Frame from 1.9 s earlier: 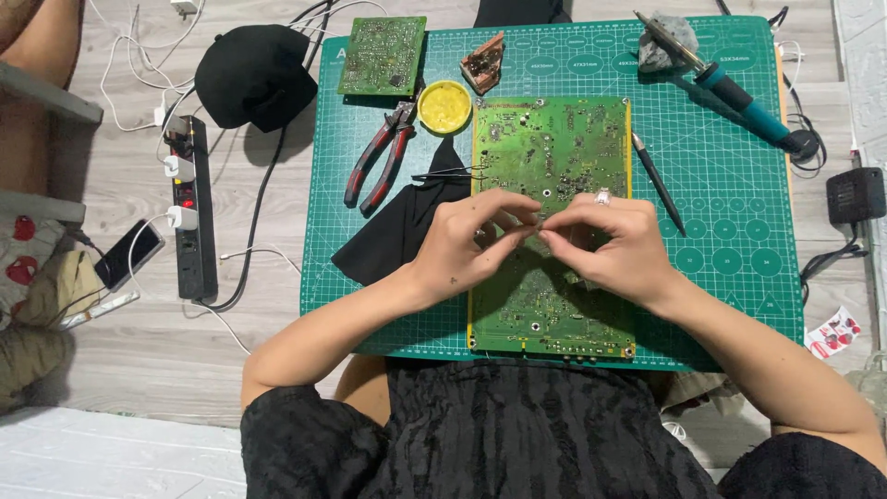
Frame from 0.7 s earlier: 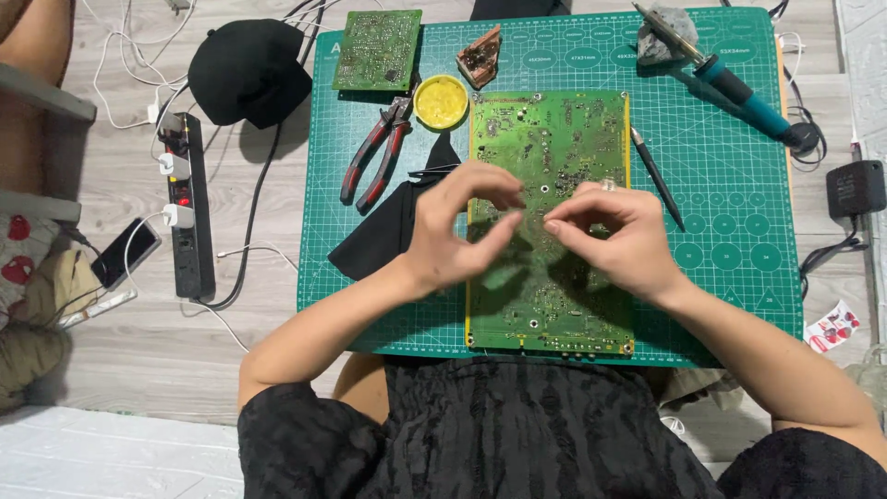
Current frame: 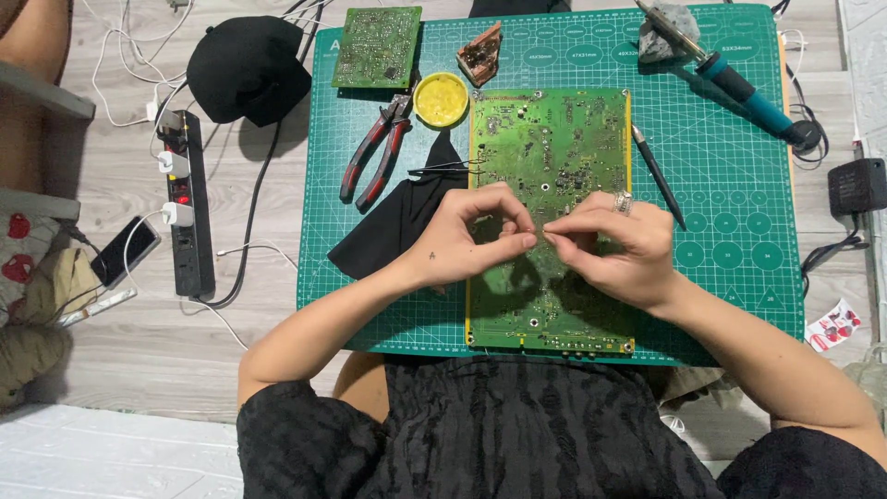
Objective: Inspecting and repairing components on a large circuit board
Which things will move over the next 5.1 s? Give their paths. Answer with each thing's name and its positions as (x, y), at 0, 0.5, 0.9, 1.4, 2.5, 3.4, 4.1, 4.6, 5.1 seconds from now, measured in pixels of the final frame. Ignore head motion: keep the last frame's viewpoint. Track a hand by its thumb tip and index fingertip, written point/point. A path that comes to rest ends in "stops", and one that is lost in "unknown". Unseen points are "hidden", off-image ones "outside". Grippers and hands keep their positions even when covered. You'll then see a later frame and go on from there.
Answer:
left hand: (531, 242)/(529, 237) (524, 224)/(531, 224) (530, 230)/(534, 232) (530, 228)/(528, 233) (526, 230)/(527, 234) (528, 226)/(528, 232) stops

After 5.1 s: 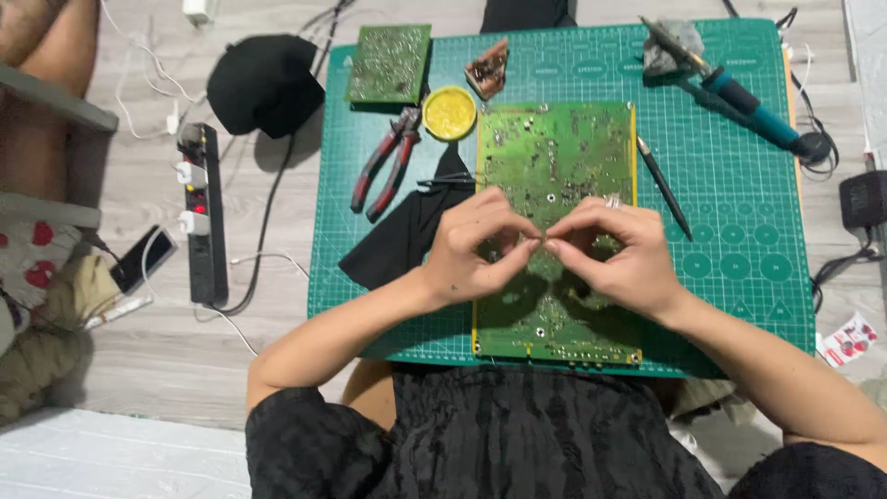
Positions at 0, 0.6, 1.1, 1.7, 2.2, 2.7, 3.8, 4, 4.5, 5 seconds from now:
left hand: (536, 235)/(536, 237) (537, 234)/(540, 233) (536, 233)/(540, 231) (538, 238)/(537, 244) (538, 230)/(538, 231) (533, 227)/(537, 225) (533, 246)/(538, 250) (541, 262)/(541, 265) (533, 256)/(542, 249) (538, 252)/(537, 255)
right hand: (551, 241)/(552, 240) (554, 234)/(550, 238) (553, 237)/(552, 241) (556, 237)/(555, 239) (554, 234)/(554, 237) (556, 228)/(552, 233) (560, 246)/(555, 253) (559, 250)/(556, 259) (555, 249)/(550, 249) (557, 242)/(554, 250)

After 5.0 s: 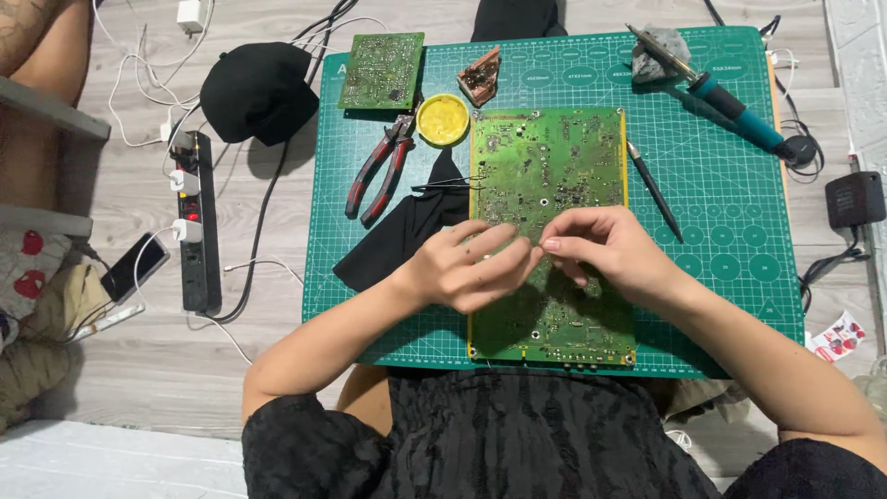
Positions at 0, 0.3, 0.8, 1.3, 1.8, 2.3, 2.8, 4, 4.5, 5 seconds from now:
left hand: (532, 254)/(531, 257) (531, 252)/(531, 251) (520, 233)/(532, 240) (521, 230)/(527, 233) (531, 246)/(538, 244) (530, 245)/(540, 250) (535, 253)/(538, 251) (521, 244)/(535, 242) (523, 238)/(536, 235) (522, 238)/(535, 226)

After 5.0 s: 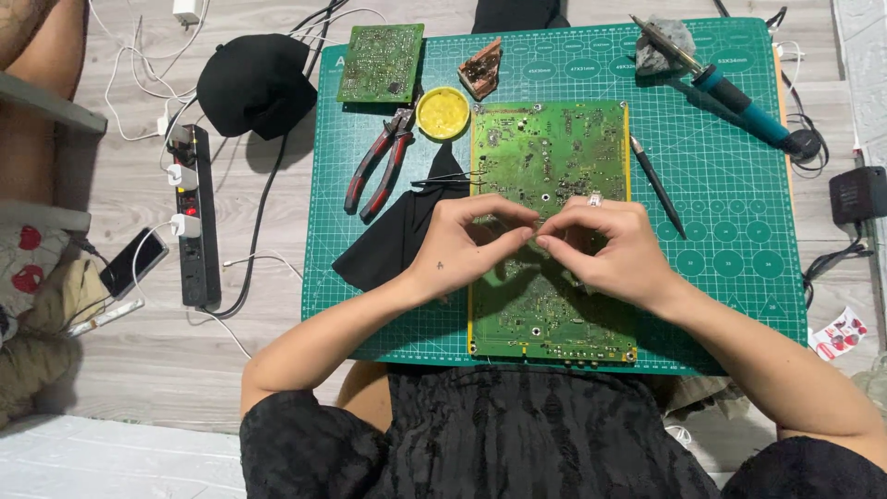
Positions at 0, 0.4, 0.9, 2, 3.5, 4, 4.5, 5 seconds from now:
left hand: (523, 232)/(536, 220) (526, 235)/(543, 229) (533, 235)/(549, 236) (526, 229)/(546, 215) (533, 234)/(530, 200) (530, 242)/(558, 243) (533, 238)/(534, 201) (532, 241)/(536, 232)
right hand: (548, 237)/(543, 239) (550, 238)/(545, 241) (553, 240)/(547, 240) (547, 246)/(543, 236) (552, 222)/(554, 221) (549, 231)/(549, 235) stops

